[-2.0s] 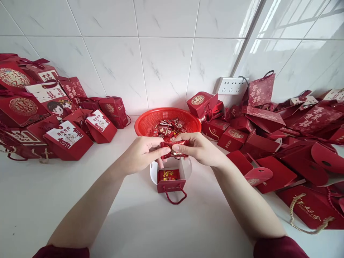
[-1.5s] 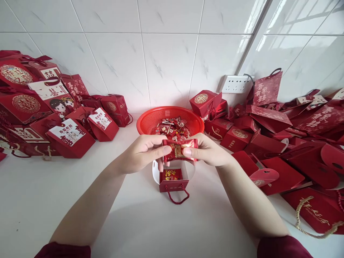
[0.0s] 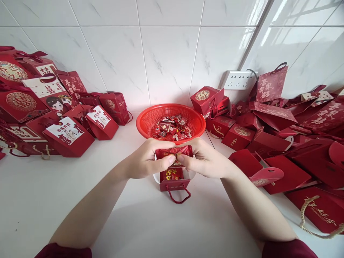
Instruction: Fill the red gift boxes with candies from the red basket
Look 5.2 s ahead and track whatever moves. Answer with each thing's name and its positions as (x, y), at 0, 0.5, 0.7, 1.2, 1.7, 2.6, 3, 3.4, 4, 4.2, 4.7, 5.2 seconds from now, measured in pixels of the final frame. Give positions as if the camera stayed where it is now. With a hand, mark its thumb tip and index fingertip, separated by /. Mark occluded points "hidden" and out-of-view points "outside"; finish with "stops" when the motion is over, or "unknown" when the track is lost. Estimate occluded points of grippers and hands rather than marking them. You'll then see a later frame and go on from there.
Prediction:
small red gift box with cord handles: (175, 178) (175, 178) (175, 178) (176, 171) (178, 176) (179, 178) (176, 176) (177, 172) (185, 172) stops
red and gold candy packet: (174, 155) (172, 149) (188, 154) (176, 173) (176, 173) hidden hidden hidden hidden hidden hidden hidden
left hand: (175, 159)/(166, 165) (173, 155)/(162, 159) (165, 138)/(163, 142) (171, 177)/(161, 178) unknown
right hand: (178, 160)/(189, 167) (179, 154)/(186, 160) (185, 145)/(189, 150) (188, 145)/(190, 149) (188, 156)/(188, 161) (184, 169)/(185, 174) (182, 170)/(179, 170) (181, 168)/(179, 170) (198, 155)/(198, 156) (195, 150)/(194, 143) (193, 154)/(203, 162) (194, 165)/(192, 165)

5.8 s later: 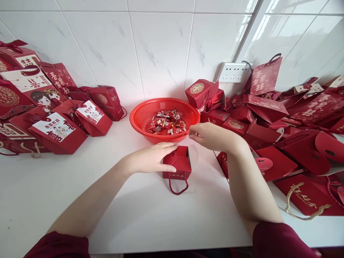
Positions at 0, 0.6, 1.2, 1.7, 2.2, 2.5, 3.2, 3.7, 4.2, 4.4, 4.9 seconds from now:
small red gift box with cord handles: (177, 164) (178, 165) (151, 170) (116, 139) (116, 134) (103, 109) (90, 76) (94, 77) stops
red gift box with rounded flaps and white interior: (259, 163) (259, 163) (259, 163) (259, 163) (259, 163) (259, 163) (259, 163) (259, 163) (244, 156) (245, 158) (182, 170)
left hand: (176, 170)/(179, 145) (179, 169)/(180, 146) (146, 172)/(158, 152) (122, 140)/(118, 126) (121, 140)/(103, 125) (112, 116)/(86, 99) (107, 85)/(78, 69) (169, 154)/(175, 142) (181, 170)/(188, 158) (181, 171)/(188, 158) (166, 170)/(176, 167)
right hand: (191, 137)/(192, 142) (184, 155)/(185, 152) (183, 154)/(181, 149) (183, 151)/(181, 147) (186, 146)/(185, 143) (190, 141)/(188, 139) (190, 136)/(188, 134) (208, 123)/(203, 122) (251, 142)/(242, 135) (256, 138)/(243, 135) (197, 148)/(191, 151)

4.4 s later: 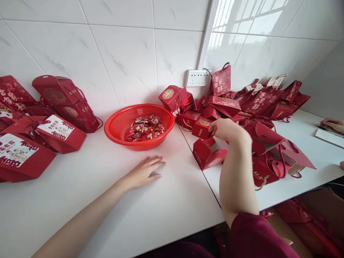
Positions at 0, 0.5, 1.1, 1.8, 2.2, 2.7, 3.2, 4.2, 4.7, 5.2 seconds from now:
red gift box with rounded flaps and white interior: (209, 153) (155, 174) (152, 179) (149, 173) (146, 169) (145, 168) (148, 181) (150, 173) (146, 172) (147, 173)
left hand: (161, 174)/(166, 162) (142, 178)/(150, 173) (131, 191)/(136, 188) (141, 182)/(146, 183) (134, 175)/(139, 175) (141, 181)/(143, 175) (136, 192)/(136, 189) (130, 174)/(136, 170) (120, 157)/(131, 157) (128, 167)/(132, 167)
right hand: (217, 135)/(209, 133) (170, 152)/(165, 155) (166, 163)/(172, 166) (154, 165)/(157, 163) (155, 173)/(148, 180) (142, 181)/(141, 185) (150, 164)/(149, 161) (161, 160)/(165, 164) (153, 132)/(160, 138) (153, 143)/(155, 139)

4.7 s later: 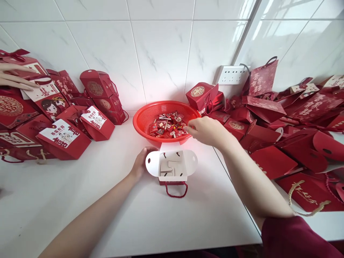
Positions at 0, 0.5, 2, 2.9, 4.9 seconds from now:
left hand: (149, 148)/(157, 150) (155, 159)/(157, 160) (157, 160)/(158, 164) (158, 160)/(158, 163) (155, 159)/(155, 165)
right hand: (184, 128)/(190, 134) (176, 139)/(178, 135) (180, 122)/(187, 128) (180, 126)/(180, 130) unknown

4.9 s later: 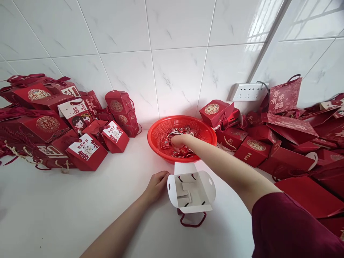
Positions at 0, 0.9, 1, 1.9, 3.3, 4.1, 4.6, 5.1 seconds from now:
white candy packet with red characters: hidden hidden hidden (197, 135) (182, 151) (191, 176) (190, 192) (190, 192)
left hand: (170, 177)/(170, 184) (169, 174)/(169, 183) (169, 175)/(169, 184) (162, 152)/(166, 156) (188, 162)/(188, 157) (177, 158)/(176, 150) (177, 157)/(170, 158) (178, 161)/(165, 160)

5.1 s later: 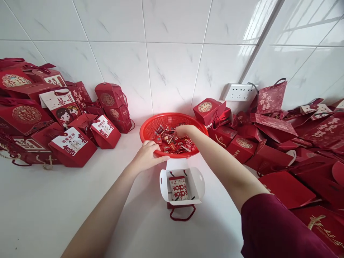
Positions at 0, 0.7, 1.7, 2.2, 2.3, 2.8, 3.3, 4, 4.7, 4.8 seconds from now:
small red candy with white label: hidden (173, 134) (173, 191) stops
left hand: (169, 158)/(157, 157) (169, 158)/(160, 155) (170, 149)/(169, 150) (170, 157)/(164, 155) (170, 157)/(164, 155) (170, 158)/(163, 156) (168, 157)/(163, 156) (168, 157)/(160, 157) (169, 158)/(162, 156) (169, 157)/(165, 154)
right hand: (175, 140)/(175, 139) (177, 136)/(184, 141) (193, 177)/(184, 179) (185, 135)/(180, 135) (178, 135)/(174, 136) (175, 140)/(177, 138) (172, 137)/(176, 142) (168, 138)/(166, 138) (167, 134)/(170, 134) (170, 135)/(176, 135)

